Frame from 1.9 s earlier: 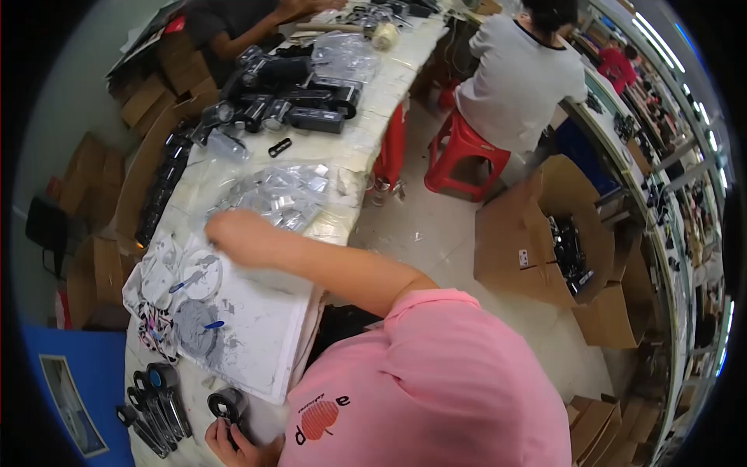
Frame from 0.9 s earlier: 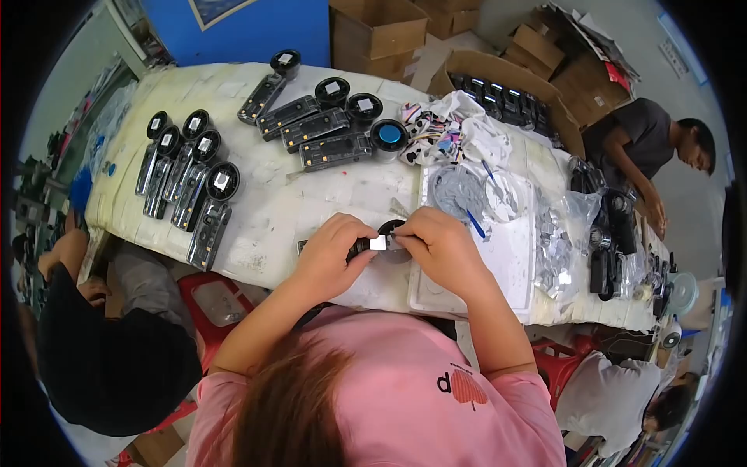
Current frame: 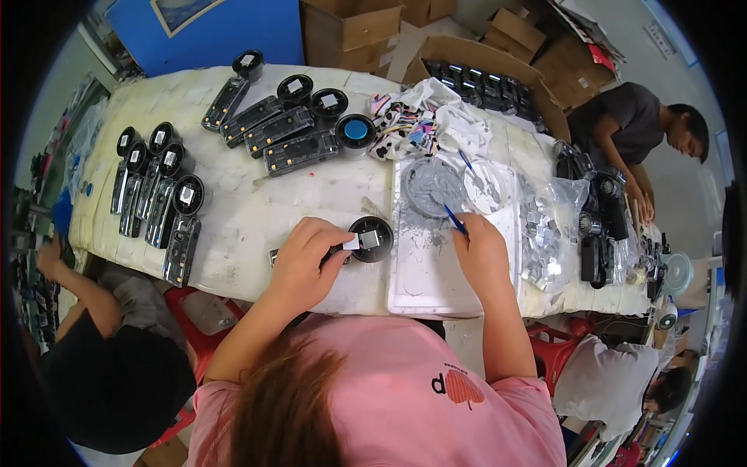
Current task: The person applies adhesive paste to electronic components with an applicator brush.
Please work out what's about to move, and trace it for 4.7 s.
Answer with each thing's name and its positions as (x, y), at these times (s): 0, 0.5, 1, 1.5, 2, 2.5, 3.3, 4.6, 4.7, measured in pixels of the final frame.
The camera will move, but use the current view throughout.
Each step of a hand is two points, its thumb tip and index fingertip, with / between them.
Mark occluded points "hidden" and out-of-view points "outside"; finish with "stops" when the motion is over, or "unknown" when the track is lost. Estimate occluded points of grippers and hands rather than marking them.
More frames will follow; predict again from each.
blue applicator brush: (453, 217) (456, 227) (376, 252) (461, 222) (453, 226) (390, 250) (442, 220) stops
black handheld fan body: (338, 246) (340, 245) (331, 247) (333, 249) (341, 247) (335, 249) (237, 212) (241, 222) (241, 222)
black handheld fan body: hidden hidden hidden hidden hidden hidden (598, 254) (321, 254) (320, 255)
left hand: (343, 255)/(348, 238) (338, 254)/(344, 242) (349, 254)/(335, 238) (368, 250)/(375, 239) (353, 269)/(359, 235) (341, 270)/(333, 233) (228, 226)/(211, 201) (337, 272)/(342, 249) (336, 272)/(340, 250)
right hand: (456, 232)/(461, 218) (470, 240)/(467, 233) (402, 272)/(395, 263) (470, 237)/(469, 226) (467, 237)/(464, 230) (410, 274)/(402, 260) (582, 239)/(597, 233) (526, 217)/(533, 215) (525, 218)/(533, 216)

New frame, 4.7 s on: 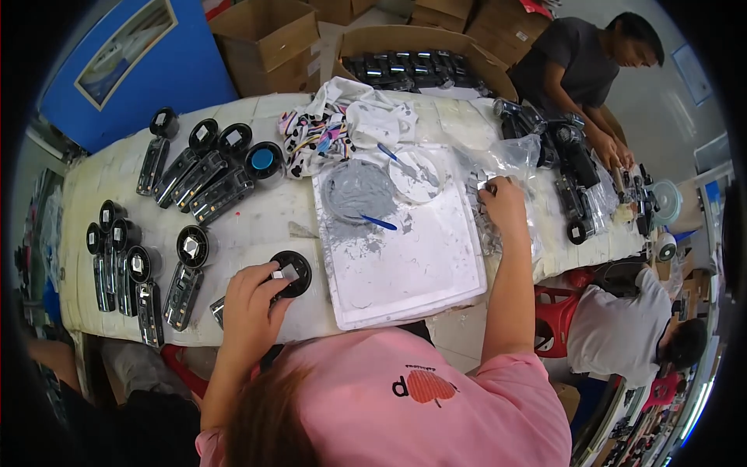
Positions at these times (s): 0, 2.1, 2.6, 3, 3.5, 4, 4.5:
blue applicator brush: (377, 222) (359, 255) (382, 234) (393, 209) (399, 215) (385, 230) (408, 220)
black handheld fan body: (264, 288) (276, 281) (275, 284) (276, 283) (280, 280) stops
small square metal plate: (484, 187) (306, 261) hidden hidden hidden hidden hidden
left hand: (286, 300)/(279, 279) (290, 286)/(277, 276) (300, 279)/(290, 267) (309, 279)/(310, 266) (288, 294)/(274, 263) (292, 293)/(277, 262) (294, 291)/(278, 262)
right hand: (481, 190)/(489, 186) (376, 262)/(371, 252) (395, 249)/(388, 235) (411, 219)/(405, 208) (414, 228)/(412, 221) (400, 244)/(396, 234) (419, 226)/(410, 223)

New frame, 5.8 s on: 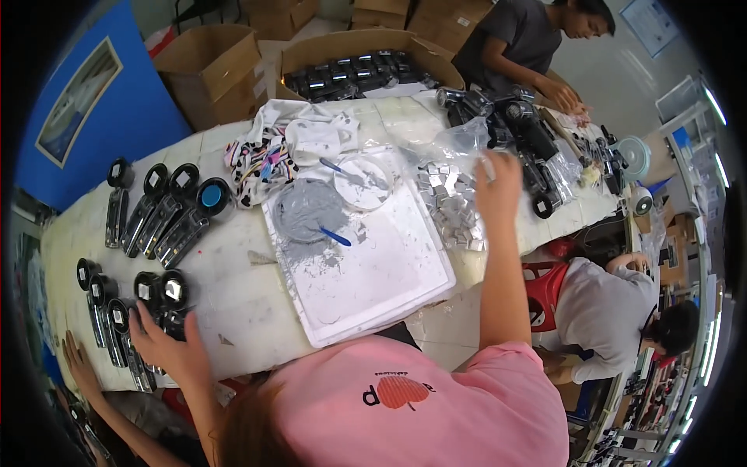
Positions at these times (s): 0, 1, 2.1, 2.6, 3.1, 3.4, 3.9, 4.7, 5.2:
black handheld fan body: (149, 311) (130, 323) (116, 328) stops
black handheld fan body: (173, 313) (160, 316) (137, 322) stops
black handheld fan body: (535, 187) (530, 169) (241, 318) (168, 346) (223, 304) (231, 318) (233, 319) (231, 317) (234, 308)
small square metal plate: hidden hidden hidden hidden (445, 172) (449, 173) (357, 223) (253, 301) (256, 287)
left hand: (184, 317)/(136, 303) (175, 307)/(121, 305) (284, 327)/(267, 296) (162, 349)/(155, 286) (249, 319)/(212, 292) (273, 323)/(245, 296) (254, 321)/(248, 318) (255, 319)/(247, 315) (256, 308)/(248, 305)
right hand: (479, 166)/(485, 154) (532, 178)/(540, 177) (440, 180)/(446, 178) (439, 176)/(442, 167) (438, 175)/(443, 170) (442, 176)/(446, 172) (368, 221)/(364, 217) (279, 302)/(259, 295) (353, 241)/(351, 226)

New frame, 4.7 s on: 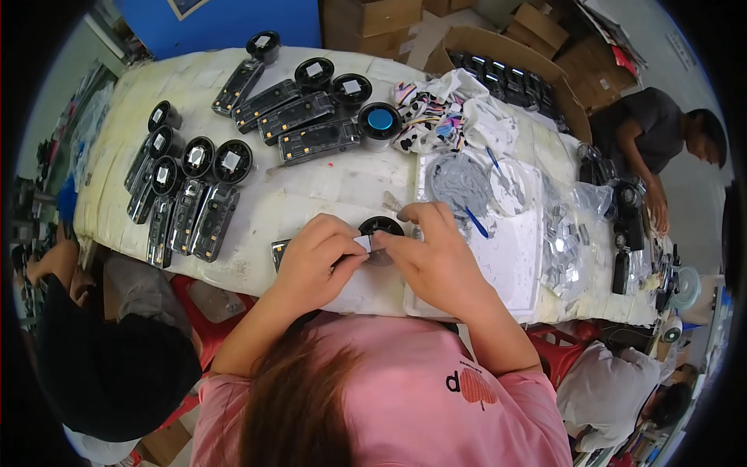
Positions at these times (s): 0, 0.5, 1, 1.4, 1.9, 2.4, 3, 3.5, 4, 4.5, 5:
blue applicator brush: (475, 222) (474, 219) (478, 228) (409, 250) (477, 237) (474, 222) (462, 234) (417, 247) (490, 219) stops
black handheld fan body: (342, 246) (351, 239) (352, 238) (351, 237) (350, 238) (349, 237) (354, 235) (354, 236) (310, 231) (255, 197) (267, 208)
black handheld fan body: hidden hidden hidden hidden hidden hidden hidden hidden (636, 252) (622, 245) (604, 247)
small square metal plate: (378, 242) (390, 230) (390, 230) (390, 230) hidden hidden hidden hidden hidden hidden hidden
left hand: (357, 259)/(356, 252) (366, 249)/(364, 243) (363, 247)/(365, 238) (365, 247)/(358, 228) (383, 244)/(388, 229) (385, 264)/(393, 238) (370, 256)/(362, 213) (370, 257)/(360, 214) (325, 244)/(314, 206) (268, 202)/(249, 174) (269, 224)/(260, 197)
right hand: (398, 255)/(385, 239) (480, 233)/(485, 219) (490, 237)/(488, 233) (419, 271)/(419, 256) (478, 248)/(481, 237) (485, 232)/(484, 224) (470, 244)/(465, 235) (440, 269)/(433, 255) (526, 222)/(534, 210) (608, 265)/(625, 271) (596, 271)/(581, 257)

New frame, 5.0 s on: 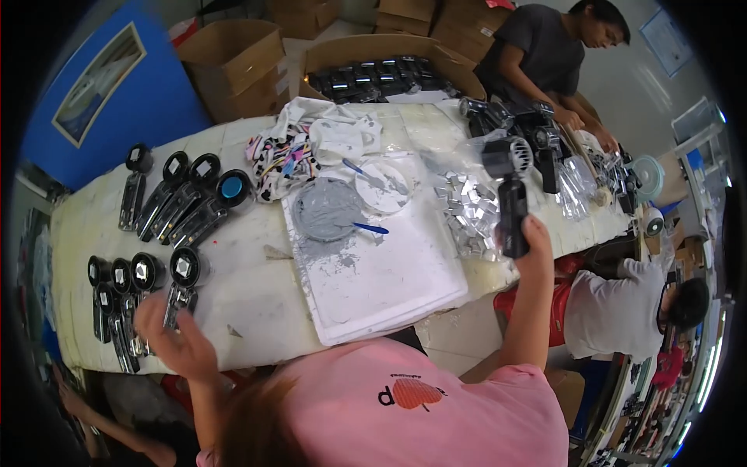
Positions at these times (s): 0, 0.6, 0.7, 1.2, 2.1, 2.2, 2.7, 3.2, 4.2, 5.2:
blue applicator brush: (369, 228) (369, 228) (369, 228) (369, 228) (369, 228) (369, 228) (369, 228) (363, 225) (292, 291) (351, 241)
black handheld fan body: (510, 196) (251, 312) (246, 307) (241, 314) (234, 320) (233, 320) (232, 313) (240, 307) (237, 308) (245, 305)
small square metal plate: hidden hidden hidden (459, 188) (269, 287) (269, 290) (274, 282) (274, 282) (274, 282) hidden
left hand: (184, 311)/(166, 294) (262, 330)/(216, 277) (262, 325)/(230, 287) (277, 312)/(270, 291) (275, 313)/(253, 299) (276, 314)/(255, 300) (272, 311)/(252, 296) (272, 302)/(258, 289) (268, 305)/(238, 302) (281, 301)/(280, 280)
right hand: (522, 221)/(503, 214) (377, 252)/(373, 239) (430, 202)/(430, 195) (449, 191)/(451, 184) (280, 289)/(266, 283) (281, 288)/(266, 281) (337, 262)/(328, 241) (380, 232)/(377, 226) (325, 298)/(310, 291) (370, 244)/(366, 237)

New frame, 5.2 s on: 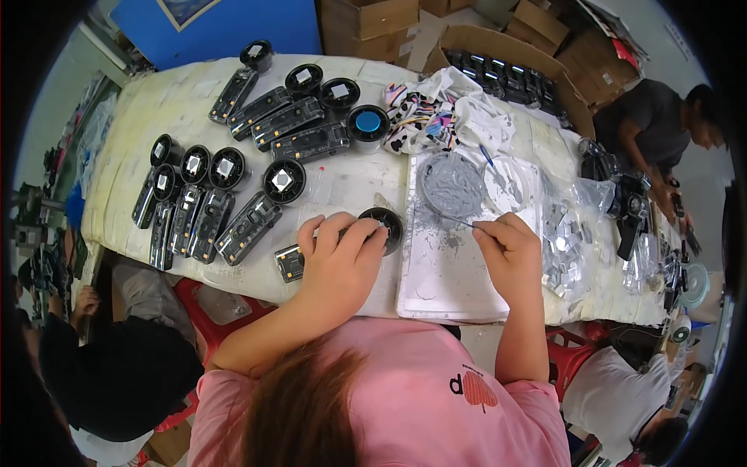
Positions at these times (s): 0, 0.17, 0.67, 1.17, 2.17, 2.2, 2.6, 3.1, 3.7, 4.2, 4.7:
blue applicator brush: (466, 224) (465, 227) (480, 219) (402, 243) (472, 221) stops
black handheld fan body: (260, 212) (260, 212) (260, 212) (260, 212) (260, 212) (260, 212) (260, 212) (260, 212) (260, 212) (259, 219) (204, 227)
black handheld fan body: (341, 245) (340, 246) (341, 246) (347, 244) (303, 226) (304, 227) (301, 231) (305, 228) (305, 228) (304, 220) (239, 223)
black handheld fan body: hidden hidden hidden hidden (602, 164) (602, 164) (592, 162) (601, 162) (493, 275) (377, 286) (375, 268)
left hand: (370, 254)/(382, 234) (368, 260)/(380, 237) (375, 266)/(382, 239) (360, 266)/(350, 221) (305, 236)/(281, 206) (305, 236)/(282, 206) (327, 254)/(310, 231) (455, 403)/(496, 382) (425, 320)/(431, 284) (322, 234)/(274, 183) (262, 230)/(194, 196)
right hand: (479, 234)/(478, 226) (480, 238)/(479, 232) (484, 235)/(485, 225) (418, 268)/(416, 262) (598, 204)/(605, 195) (606, 202)/(614, 192) (589, 163)/(606, 154) (605, 159)/(622, 151) (531, 341)/(542, 256) (433, 292)/(407, 253) (426, 258)/(402, 225)

